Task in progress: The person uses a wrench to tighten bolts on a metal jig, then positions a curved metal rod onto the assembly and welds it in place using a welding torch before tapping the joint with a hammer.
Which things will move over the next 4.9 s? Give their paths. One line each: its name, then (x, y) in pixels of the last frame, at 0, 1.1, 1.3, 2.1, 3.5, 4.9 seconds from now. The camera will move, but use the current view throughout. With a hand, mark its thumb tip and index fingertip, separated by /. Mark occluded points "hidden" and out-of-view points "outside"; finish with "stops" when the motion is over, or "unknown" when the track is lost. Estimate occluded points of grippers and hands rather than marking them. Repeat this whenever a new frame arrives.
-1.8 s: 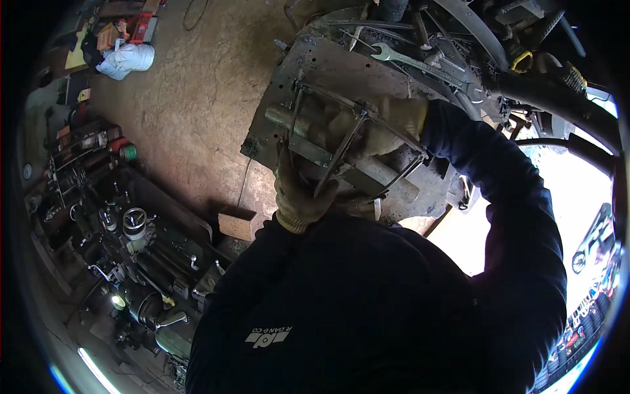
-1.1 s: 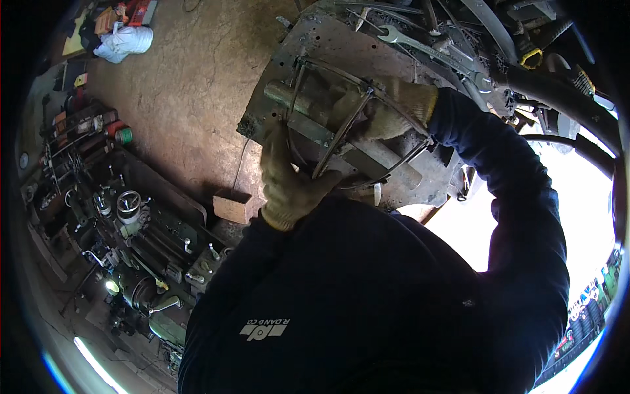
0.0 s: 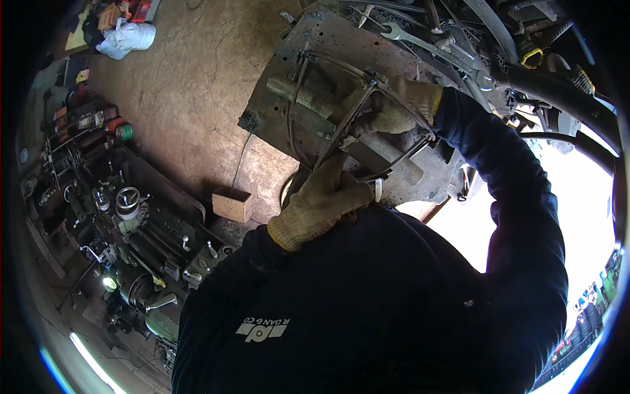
left hand: (370, 193)/(359, 163) (370, 194)/(359, 161) (370, 194)/(359, 161) (371, 194)/(359, 151) (363, 178)/(369, 162) (346, 174)/(363, 167)
right hand: (362, 133)/(339, 116) (360, 139)/(341, 114) (361, 131)/(337, 115) (360, 131)/(340, 117) (360, 121)/(350, 104) (365, 102)/(351, 88)

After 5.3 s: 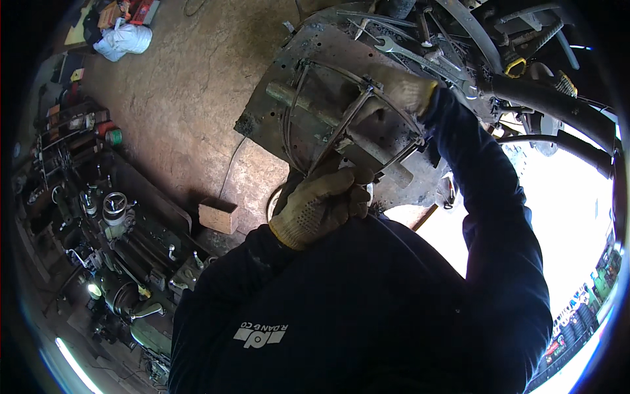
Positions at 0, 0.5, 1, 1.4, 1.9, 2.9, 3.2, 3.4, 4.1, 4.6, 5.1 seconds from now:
black and yellow screwdriver: hidden hidden hidden hidden hidden hidden hidden hidden (379, 185) (490, 148) (457, 70)
left hand: (343, 176)/(362, 167) (337, 196)/(340, 172) (318, 151)/(306, 141) (313, 149)/(308, 141) (334, 156)/(322, 151) (320, 149)/(308, 146) (317, 147)/(303, 138) (320, 144)/(305, 132) (395, 205)/(392, 192) (387, 163)/(385, 143) (326, 141)/(320, 123)
right hand: (359, 96)/(349, 92) (385, 81)/(379, 68) (393, 114)/(403, 106) (395, 111)/(403, 103) (411, 118)/(414, 110) (441, 34)/(449, 30) (442, 38)/(443, 33) (437, 36)/(435, 27) (358, 238)/(370, 226) (544, 103)/(526, 85) (496, 38)/(487, 30)

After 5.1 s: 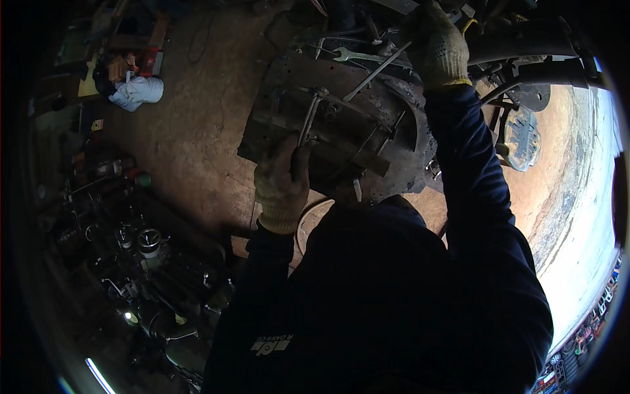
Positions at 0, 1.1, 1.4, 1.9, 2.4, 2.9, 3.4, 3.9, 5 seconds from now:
curved metal rod cage frame: (317, 126) (319, 124) (318, 124) (318, 127) (319, 126) (327, 124) (336, 121) (342, 125) (324, 121)
black and yellow screwdriver: (399, 53) (386, 86) (382, 90) (386, 91) (378, 54) stops
left hand: (304, 148)/(296, 135) (311, 145)/(299, 136) (303, 145)/(294, 139) (302, 154)/(294, 150) (308, 152)/(297, 144) (311, 152)/(305, 146) (280, 149)/(271, 131) (290, 148)/(287, 150) (288, 148)/(279, 152)
right hand: (434, 9)/(422, 6) (398, 60)/(401, 61) (434, 54)/(427, 51) (475, 56)/(458, 30) (394, 60)/(399, 47) (354, 164)/(364, 171) (360, 153)/(359, 158) (361, 153)/(363, 160) (355, 149)/(359, 150)

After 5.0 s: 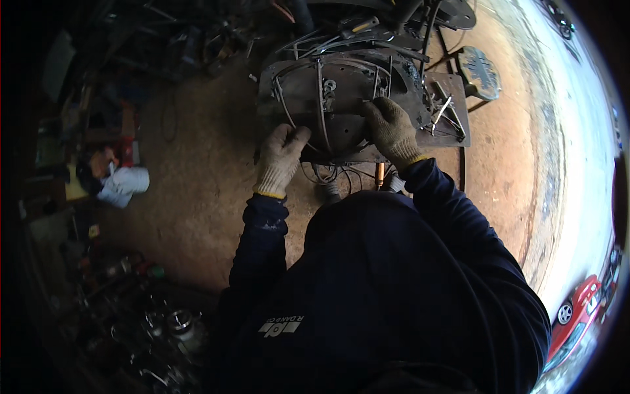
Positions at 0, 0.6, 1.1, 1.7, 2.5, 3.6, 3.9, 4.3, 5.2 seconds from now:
curved metal rod cage frame: (327, 106) (340, 106) (346, 105) (328, 106) (281, 92) (389, 121) (414, 118) (423, 129) (415, 68)
left hand: (307, 130)/(299, 142) (289, 121)/(278, 105) (286, 126)/(288, 102) (285, 125)/(276, 101) (281, 187)/(261, 159) (380, 204)/(393, 122) (385, 206)/(415, 119) (397, 213)/(426, 113) (344, 141)/(335, 57)
right hand: (366, 105)/(367, 114) (397, 102)/(386, 107) (405, 104)/(392, 106) (389, 96)/(368, 100) (302, 85)/(288, 106) (479, 117)/(476, 89) (443, 151)/(480, 115) (436, 153)/(451, 130) (475, 93)/(460, 98)

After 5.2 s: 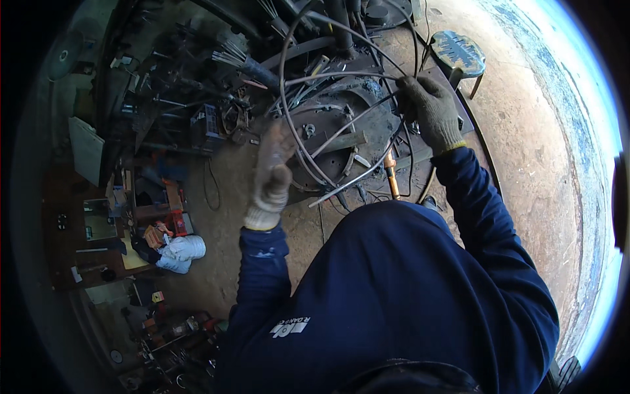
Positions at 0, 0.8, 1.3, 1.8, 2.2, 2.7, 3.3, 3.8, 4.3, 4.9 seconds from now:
curved metal rod cage frame: (345, 89) (330, 113) (345, 127) (353, 118) (356, 117) (364, 113) (354, 119) (364, 110) (363, 119) (364, 121)
black welding electrode holder: hidden hidden hidden hidden outside outside (494, 3) (473, 164) (432, 167) (425, 163)
left hand: (274, 175)/(278, 115) (315, 183)/(293, 131) (342, 198)/(306, 141) (359, 184)/(328, 145) (364, 179)/(338, 144) (377, 180)/(346, 145) (377, 177)/(343, 142) (383, 169)/(348, 132) (387, 174)/(353, 133) (390, 179)/(355, 133)
right hand: (405, 78)/(399, 90) (393, 119)/(380, 132) (422, 143)/(398, 150) (439, 146)/(425, 150) (408, 13)/(408, 14) outside (488, 9)/(488, 1) (460, 185)/(470, 165) (432, 195)/(442, 174) (426, 190)/(437, 170)

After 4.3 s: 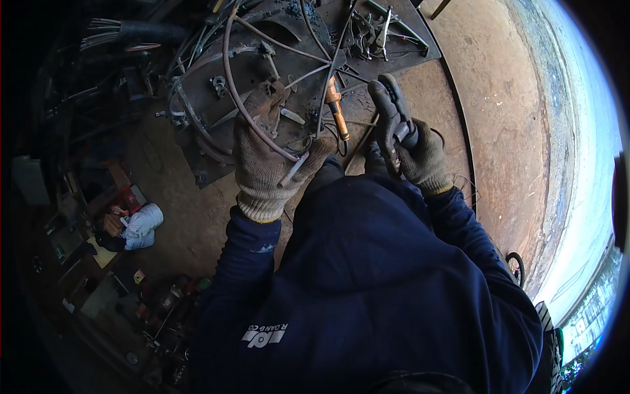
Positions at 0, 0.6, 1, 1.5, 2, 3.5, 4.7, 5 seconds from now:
black welding electrode holder: (392, 113) (383, 107) (378, 108) (371, 108) (370, 105) (375, 103) stops
left hand: (329, 140)/(271, 90) (334, 147)/(274, 90) (333, 145)/(279, 92) (339, 145)/(282, 88) stops

